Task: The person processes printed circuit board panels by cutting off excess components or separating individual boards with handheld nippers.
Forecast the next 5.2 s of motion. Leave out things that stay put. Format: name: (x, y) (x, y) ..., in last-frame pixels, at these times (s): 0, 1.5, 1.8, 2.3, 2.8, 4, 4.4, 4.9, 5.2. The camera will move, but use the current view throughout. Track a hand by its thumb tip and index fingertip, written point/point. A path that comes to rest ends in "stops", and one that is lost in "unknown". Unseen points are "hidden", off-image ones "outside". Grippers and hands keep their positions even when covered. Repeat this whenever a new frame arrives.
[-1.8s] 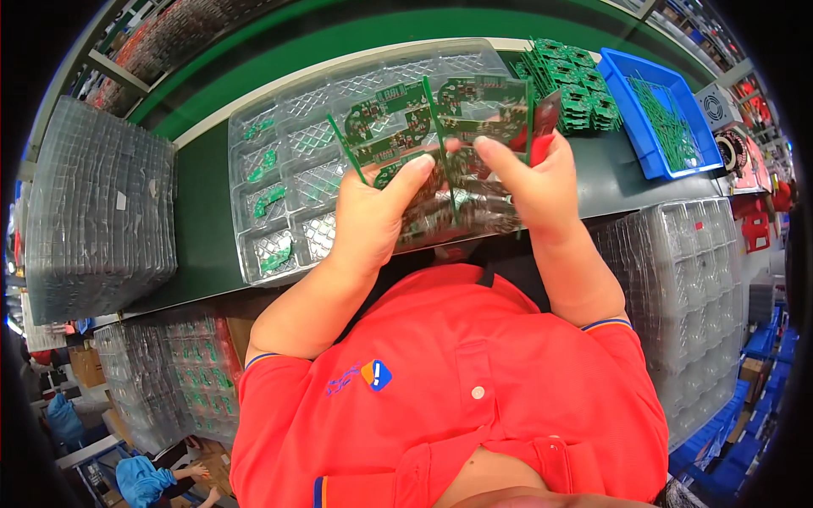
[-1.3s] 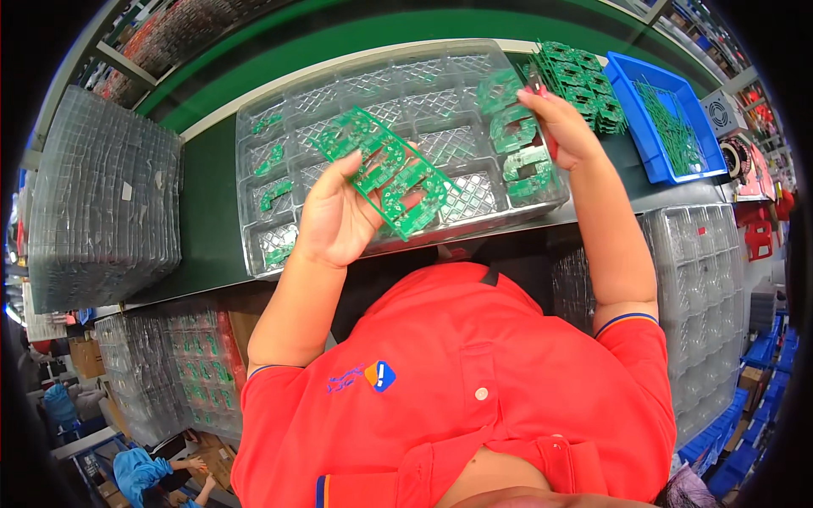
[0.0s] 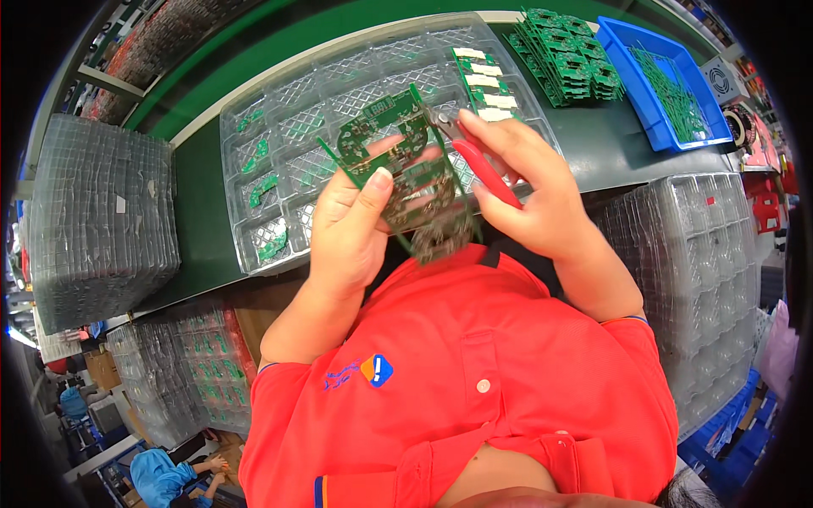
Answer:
red-handled nippers: (476, 159) (625, 100) (578, 110) (427, 170) (420, 102) (414, 95) (410, 155) (415, 157) (429, 149)
green circuit board panel: (404, 175) (427, 107) (424, 194) (374, 185) (436, 184) (382, 156) (379, 196) (384, 186) (393, 190)
small green circuit board: hidden hidden hidden hidden (329, 79) (296, 91) stops
left hand: (384, 172)/(402, 137) (387, 169)/(388, 146) (397, 175)/(381, 128) (367, 170)/(347, 130) (304, 76)/(316, 71) (363, 118)/(364, 118) (313, 150)/(320, 144) (332, 183)/(329, 190) (362, 172)/(359, 171)
right hand: (486, 199)/(462, 121) (634, 96)/(620, 77) (598, 145)/(566, 87) (444, 195)/(403, 143) (443, 98)/(407, 110) (411, 114)/(396, 78) (421, 164)/(398, 151) (416, 172)/(396, 133) (426, 167)/(407, 131)

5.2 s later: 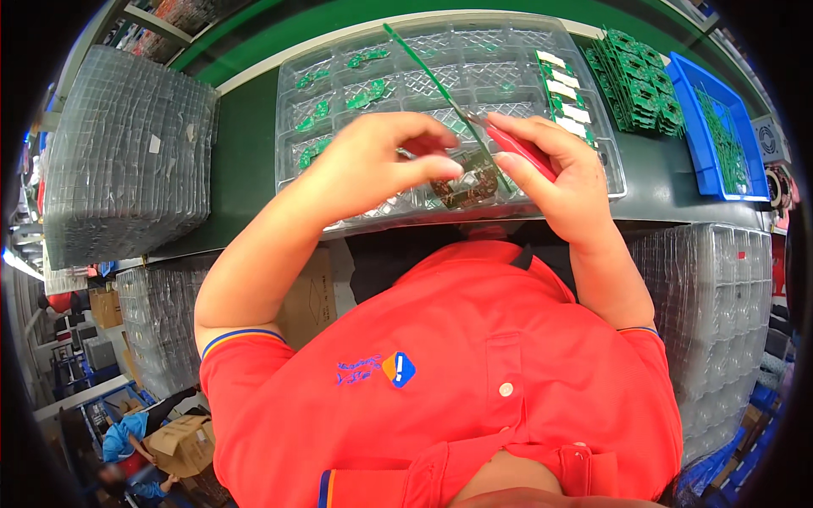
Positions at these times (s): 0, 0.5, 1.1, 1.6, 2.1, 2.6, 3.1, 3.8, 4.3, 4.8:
red-handled nippers: (514, 146) (566, 137) (563, 109) (710, 153) (695, 155) (667, 131) (584, 166) (586, 162) (610, 185) (612, 183)
green circuit board panel: (467, 178) (514, 128) (515, 84) hidden hidden hidden hidden hidden hidden hidden
green circuit board panel: (564, 98) (564, 98) (564, 98) (564, 98) (568, 110) (627, 91) (548, 166) (549, 199) (563, 220) (573, 178)
small green circuit board: hidden (437, 23) hidden hidden hidden (423, 48) stops
left hand: (438, 153)/(432, 151) (439, 24)/(439, 21) (510, 66)/(502, 71) (517, 48)/(526, 47) (528, 54)/(549, 55) (554, 13)/(542, 24) (534, 72)/(515, 85) (470, 107)/(471, 102) (469, 158)/(457, 156) (557, 122)/(554, 123)
right hand: (508, 164)/(495, 123) (579, 139)/(549, 119) (562, 113)/(570, 79) (725, 152)/(713, 138) (709, 160)/(693, 137) (683, 148)/(664, 114) (585, 185)/(572, 127) (594, 177)/(578, 144) (604, 197)/(600, 153) (612, 197)/(603, 159)

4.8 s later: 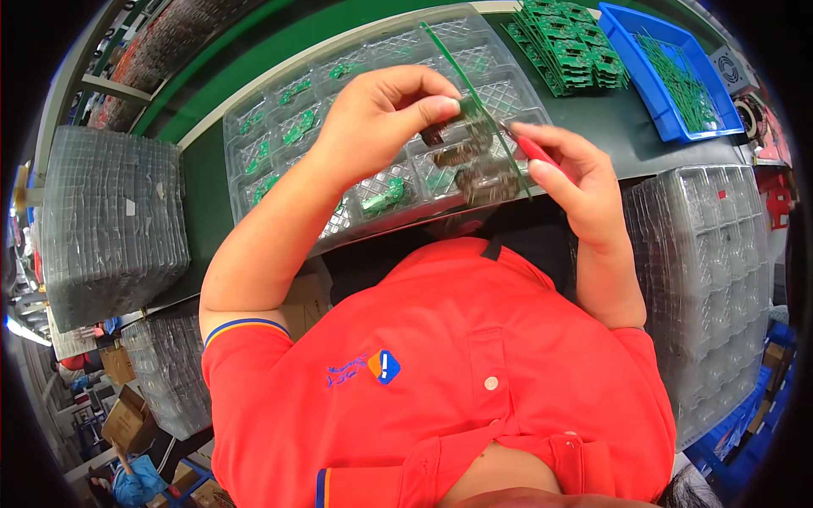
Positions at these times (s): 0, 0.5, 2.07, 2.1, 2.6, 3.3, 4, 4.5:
red-handled nippers: (533, 152) (546, 158) (536, 136) (535, 134) (534, 139) (595, 112) (605, 124) (593, 123)
green circuit board panel: (476, 159) (510, 183) (510, 129) (505, 127) (508, 130) hidden hidden hidden
green circuit board panel: hidden hidden hidden hidden hidden (569, 39) (569, 26) (457, 85)
green circuit board panel: hidden hidden hidden hidden hidden (602, 47) (602, 42) (532, 102)
small green circuit board: hidden (393, 31) hidden hidden (396, 48) stops
left hand: (453, 107)/(455, 109) (390, 26)/(392, 21) (460, 77)/(464, 76) (451, 86)/(454, 84) (490, 119)/(469, 134) (515, 21)/(507, 26) (538, 2)/(532, 3) (417, 71)/(439, 66)
right hand: (536, 166)/(520, 131) (563, 165)/(535, 142) (560, 139)/(525, 121) (555, 138)/(524, 119) (528, 149)/(528, 115) (612, 107)/(599, 93) (613, 123)/(602, 103) (614, 110)/(570, 90)

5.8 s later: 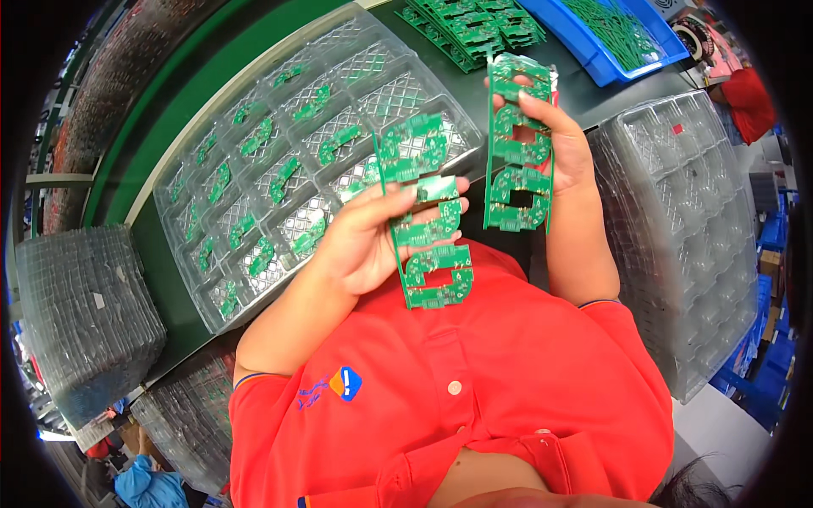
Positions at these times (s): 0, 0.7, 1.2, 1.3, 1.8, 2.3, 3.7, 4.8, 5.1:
red-handled nippers: (546, 127) (579, 119) (499, 131) (438, 185) (423, 195) (511, 84) (530, 79) (528, 119) (554, 127)
green circuit board panel: (424, 210) (398, 164) (300, 243) (312, 248) (338, 231) (457, 131) (491, 137) (487, 140) (500, 121)
green circuit board panel: (521, 144) (496, 97) stops
small green circuit board: hidden hidden hidden hidden hidden (322, 16) hidden (351, 33) (351, 33)
left hand: (403, 179)/(443, 173) (350, 212)/(340, 174) (290, 211)/(239, 151) (313, 223)/(269, 166) (331, 206)/(302, 156) (330, 14)/(332, 10) (415, 53)/(409, 52) (483, 99)/(462, 115) (469, 112)/(448, 125)
right hand: (523, 101)/(513, 80) (584, 92)/(577, 84) (541, 202)/(467, 100) (470, 238)/(404, 142) (433, 222)/(387, 161) (541, 92)/(501, 74) (534, 91)/(519, 65) (521, 129)/(528, 94) (544, 136)/(558, 104)

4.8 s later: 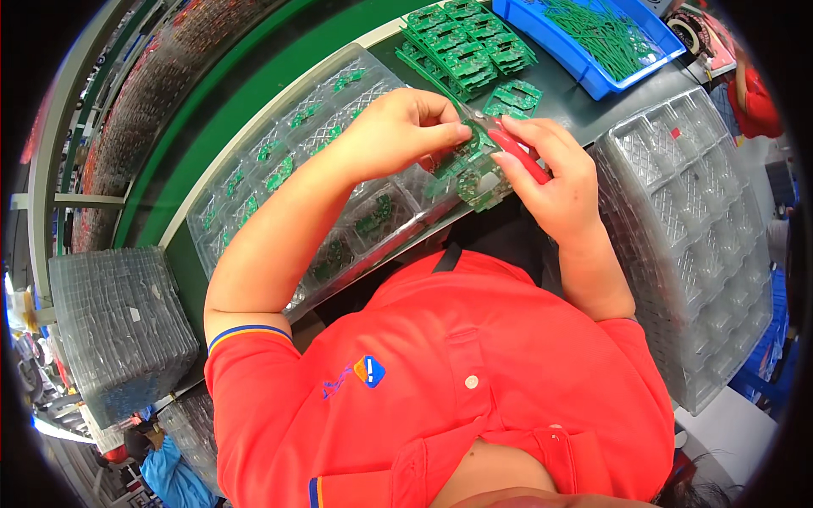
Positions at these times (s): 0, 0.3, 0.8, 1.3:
red-handled nippers: (511, 147) (536, 151) (572, 232) (608, 244)
green circuit board panel: (473, 171) (483, 152) (554, 269) (585, 278)
left hand: (467, 133)/(452, 149) (460, 144)/(443, 158) (594, 105)/(589, 103) (622, 113)/(608, 106)
right hand: (505, 157)/(508, 123) (528, 161)/(537, 129) (566, 255)/(563, 216) (602, 261)/(598, 227)

